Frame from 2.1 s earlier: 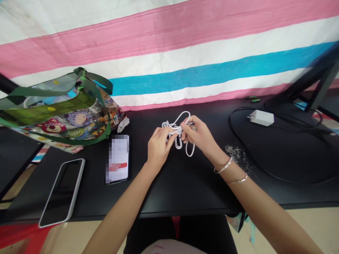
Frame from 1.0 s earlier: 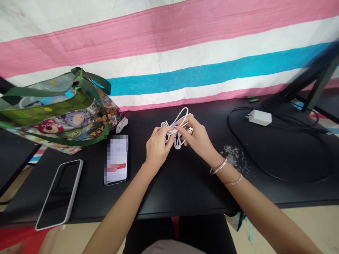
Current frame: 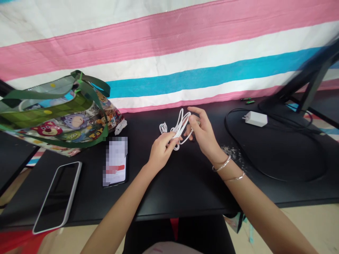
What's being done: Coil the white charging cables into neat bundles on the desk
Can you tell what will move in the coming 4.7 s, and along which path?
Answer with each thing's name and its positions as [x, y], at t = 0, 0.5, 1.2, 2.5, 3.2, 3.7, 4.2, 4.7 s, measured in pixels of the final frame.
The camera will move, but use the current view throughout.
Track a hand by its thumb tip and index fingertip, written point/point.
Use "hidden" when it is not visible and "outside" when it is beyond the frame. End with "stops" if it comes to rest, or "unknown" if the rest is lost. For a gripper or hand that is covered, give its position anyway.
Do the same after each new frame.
white USB charging cable: [181, 127] [182, 128] [184, 128] [182, 130] [183, 134] [180, 132] stops
right hand: [186, 114]/[186, 111] [185, 114]/[188, 115] [189, 112]/[193, 113] [186, 115]/[189, 115] [182, 118]/[186, 120] [179, 122]/[182, 120] [178, 126]/[178, 121] [175, 129]/[178, 121]

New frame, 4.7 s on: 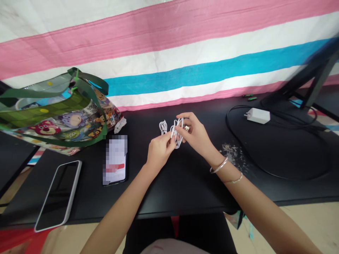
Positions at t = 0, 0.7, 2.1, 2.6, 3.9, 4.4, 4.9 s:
white USB charging cable: [178, 131] [177, 127] [178, 129] [179, 130] [184, 138] [186, 141] [182, 141]
left hand: [171, 137]/[176, 142] [168, 131]/[173, 134] [179, 138]/[173, 146] [179, 136]/[177, 140] [190, 146]/[184, 151] [194, 149]/[187, 153] [189, 141]/[190, 147]
right hand: [175, 127]/[177, 119] [186, 116]/[188, 112] [178, 121]/[176, 113] [181, 116]/[180, 113] [181, 120]/[182, 118] [183, 120]/[186, 117] [180, 122]/[179, 122]

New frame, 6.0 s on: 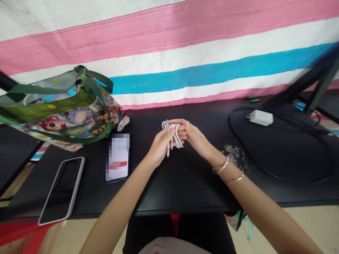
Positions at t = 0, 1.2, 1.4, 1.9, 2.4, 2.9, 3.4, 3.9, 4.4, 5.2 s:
white USB charging cable: [175, 137] [171, 131] [171, 131] [162, 129] [160, 129] [159, 129] [159, 129] [158, 128] [158, 129] [160, 131]
left hand: [179, 127]/[185, 128] [176, 124]/[180, 117] [176, 124]/[179, 117] [158, 117]/[158, 109] [154, 117]/[154, 110] [153, 119]/[152, 112] [152, 120]/[152, 111] [151, 119]/[151, 111] [152, 119]/[152, 111] [156, 120]/[157, 112]
right hand: [184, 121]/[165, 124] [172, 143]/[166, 124] [173, 144]/[165, 124] [169, 139]/[174, 138] [169, 135]/[171, 140] [167, 137]/[169, 140] [170, 133]/[166, 137] [169, 134]/[169, 135] [167, 136]/[168, 138] [171, 140]/[169, 140]

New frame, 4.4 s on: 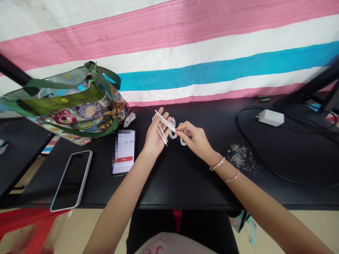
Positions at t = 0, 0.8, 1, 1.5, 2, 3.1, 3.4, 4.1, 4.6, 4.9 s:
white USB charging cable: [164, 125] [166, 127] [167, 127] [167, 128] [174, 130] [182, 133] [181, 134] [178, 133] stops
left hand: [159, 116]/[159, 107] [162, 116]/[163, 108] [163, 117]/[163, 107] [164, 117]/[164, 108] [178, 124]/[183, 117] [193, 130]/[195, 129] [192, 129]/[195, 128] [179, 122]/[184, 119] [181, 120]/[182, 115] [181, 120]/[182, 115]
right hand: [174, 132]/[175, 134] [178, 137]/[176, 136] [178, 137]/[175, 137] [173, 136]/[175, 139] [185, 124]/[179, 124] [184, 127]/[186, 124] [184, 127]/[187, 125] [179, 133]/[179, 127] [181, 129]/[179, 126] [178, 129]/[179, 126]

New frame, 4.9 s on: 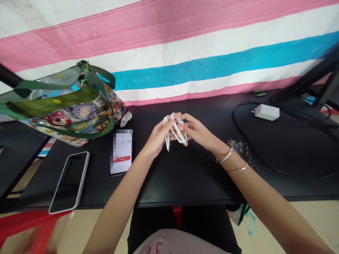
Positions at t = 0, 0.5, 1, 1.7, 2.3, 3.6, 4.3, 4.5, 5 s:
white USB charging cable: [175, 130] [170, 126] [171, 127] [167, 123] [167, 122] [176, 114] [180, 114] [180, 119] [180, 118]
left hand: [176, 117]/[178, 113] [167, 113]/[170, 108] [171, 115]/[174, 111] [162, 112]/[163, 107] [165, 112]/[168, 108] [165, 113]/[174, 117] [168, 113]/[175, 118] stops
right hand: [174, 126]/[175, 124] [173, 129]/[175, 120] [172, 127]/[176, 124] [170, 134]/[175, 127] [180, 129]/[176, 131] [188, 112]/[191, 118] [201, 101]/[198, 113] [195, 105]/[195, 115] [192, 107]/[193, 115]

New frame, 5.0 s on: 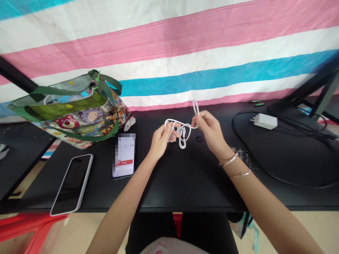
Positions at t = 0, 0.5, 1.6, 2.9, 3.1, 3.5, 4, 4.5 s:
white USB charging cable: [183, 125] [179, 126] [178, 125] [166, 130] [164, 132] [161, 134] [160, 134] [172, 132]
left hand: [173, 121]/[180, 126] [168, 118]/[174, 124] [178, 126]/[175, 127] [154, 114]/[155, 115] [154, 113]/[155, 111] [152, 112]/[154, 111] [151, 113]/[153, 110] [171, 122]/[174, 122]
right hand: [194, 115]/[194, 122] [185, 122]/[186, 125] [182, 126]/[184, 128] [188, 121]/[189, 119] [182, 128]/[183, 128] [182, 140]/[176, 137] [176, 140]/[176, 142] [184, 125]/[181, 128]

